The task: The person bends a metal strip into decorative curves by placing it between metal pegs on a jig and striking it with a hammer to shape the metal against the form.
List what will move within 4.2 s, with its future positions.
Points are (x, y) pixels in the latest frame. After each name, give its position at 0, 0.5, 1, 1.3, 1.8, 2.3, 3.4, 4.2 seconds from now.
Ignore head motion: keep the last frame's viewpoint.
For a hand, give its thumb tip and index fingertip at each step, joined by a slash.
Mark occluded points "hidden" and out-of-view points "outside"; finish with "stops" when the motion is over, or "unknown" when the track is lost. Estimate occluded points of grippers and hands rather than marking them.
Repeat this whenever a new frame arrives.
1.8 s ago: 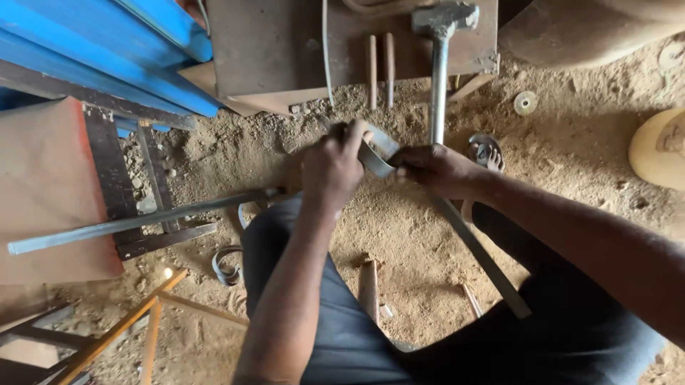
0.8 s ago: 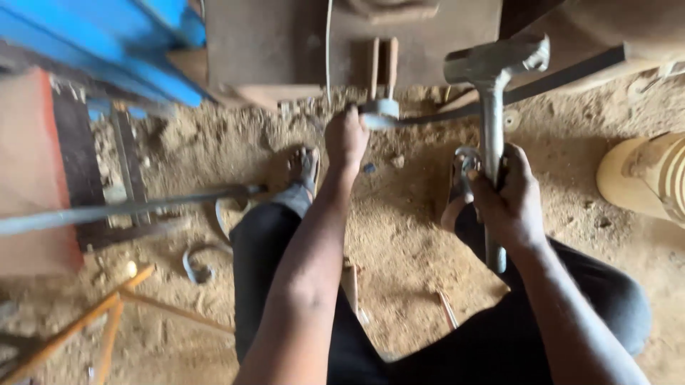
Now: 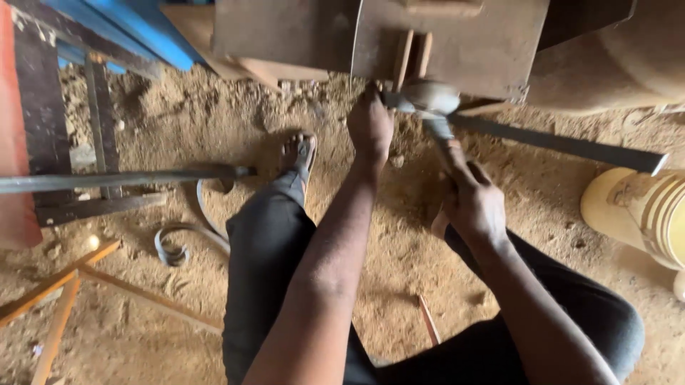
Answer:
steel hammer: (441, 130) (493, 114) (472, 115) (463, 112) (432, 114) (477, 94) (474, 103) (474, 103)
curled flat metal strip: (471, 124) (441, 120) (433, 114) (430, 109) (454, 102) (431, 134) outside outside
left hand: (385, 99)/(376, 88) (384, 115)/(383, 105) (388, 106)/(384, 98) (397, 101)/(388, 93) (394, 104)/(383, 93) (376, 112)/(380, 108) (377, 102)/(347, 37) (358, 60)/(351, 42)
right hand: (450, 176)/(459, 145) (472, 171)/(507, 131) (462, 180)/(486, 140) (455, 175)/(478, 136) (445, 167)/(456, 131) (464, 139)/(486, 97) (554, 54)/(553, 38) outside

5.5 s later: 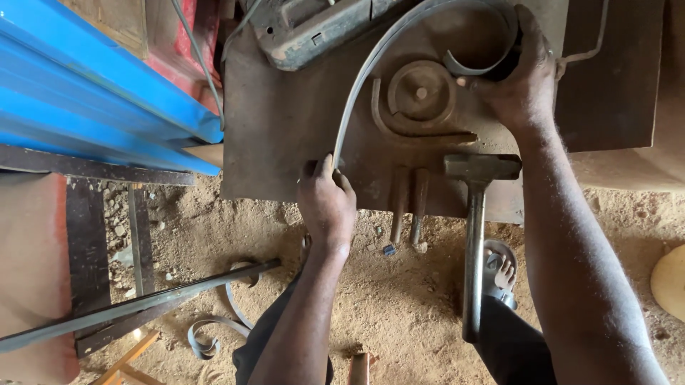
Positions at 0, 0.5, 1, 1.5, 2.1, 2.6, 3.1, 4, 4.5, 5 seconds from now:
steel hammer: (475, 214) (475, 214) (475, 214) (475, 214) (475, 214) (475, 214) (475, 214) (475, 214) (475, 214) (479, 200)
curled flat metal strip: (401, 24) (401, 24) (391, 28) (391, 35) (389, 38) (344, 109) (353, 81) (437, 116) (403, 241) (419, 211)
left hand: (340, 174)/(332, 159) (339, 173)/(333, 157) (340, 174)/(334, 161) (341, 171)/(337, 159) (347, 161)/(339, 152) (326, 226)/(319, 216) (327, 228)/(320, 226) (336, 291)/(323, 264) (377, 240)/(376, 239) (396, 210)/(395, 215)
right hand: (462, 82)/(524, 10) (467, 80)/(524, 10) (466, 79)/(515, 12) (469, 82)/(520, 10) (482, 77)/(524, 19) unknown

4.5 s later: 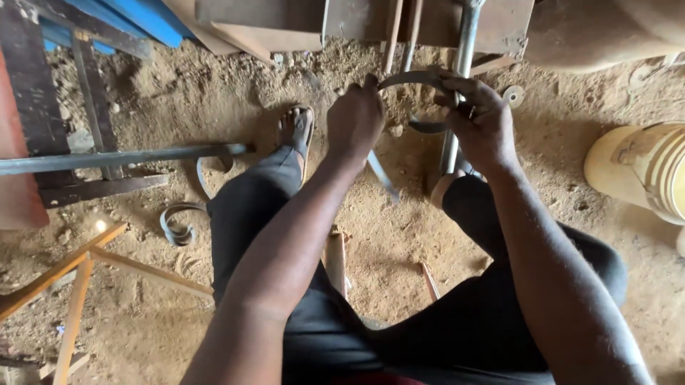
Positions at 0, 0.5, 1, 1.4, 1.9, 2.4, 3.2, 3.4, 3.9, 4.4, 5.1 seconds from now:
steel hammer: (463, 59) (464, 46) (458, 60) (517, 72) (514, 57) (530, 79) (541, 28) (541, 23) (472, 50) (475, 51) (492, 25)
curled flat metal strip: (401, 78) (408, 79) (407, 71) (409, 82) (407, 82) (404, 80) (413, 124) (432, 106) (439, 93) (442, 86) (413, 90)
left hand: (374, 90)/(371, 96) (387, 78)/(384, 90) (367, 65)/(365, 62) (368, 70)/(363, 70) (364, 75)/(363, 72) (366, 72)/(361, 70) (398, 104)/(402, 103) (416, 96)/(417, 96) (421, 87)/(422, 86) (416, 83)/(414, 80) (393, 102)/(397, 94)
right hand: (448, 112)/(442, 86) (457, 97)/(465, 94) (464, 131)/(491, 94) (488, 149)/(533, 126) (496, 141)/(534, 103) (494, 145)/(512, 130) (503, 132)/(543, 86) (504, 132)/(543, 83) (469, 146)/(493, 107) (468, 140)/(489, 98) (478, 85)/(487, 49)

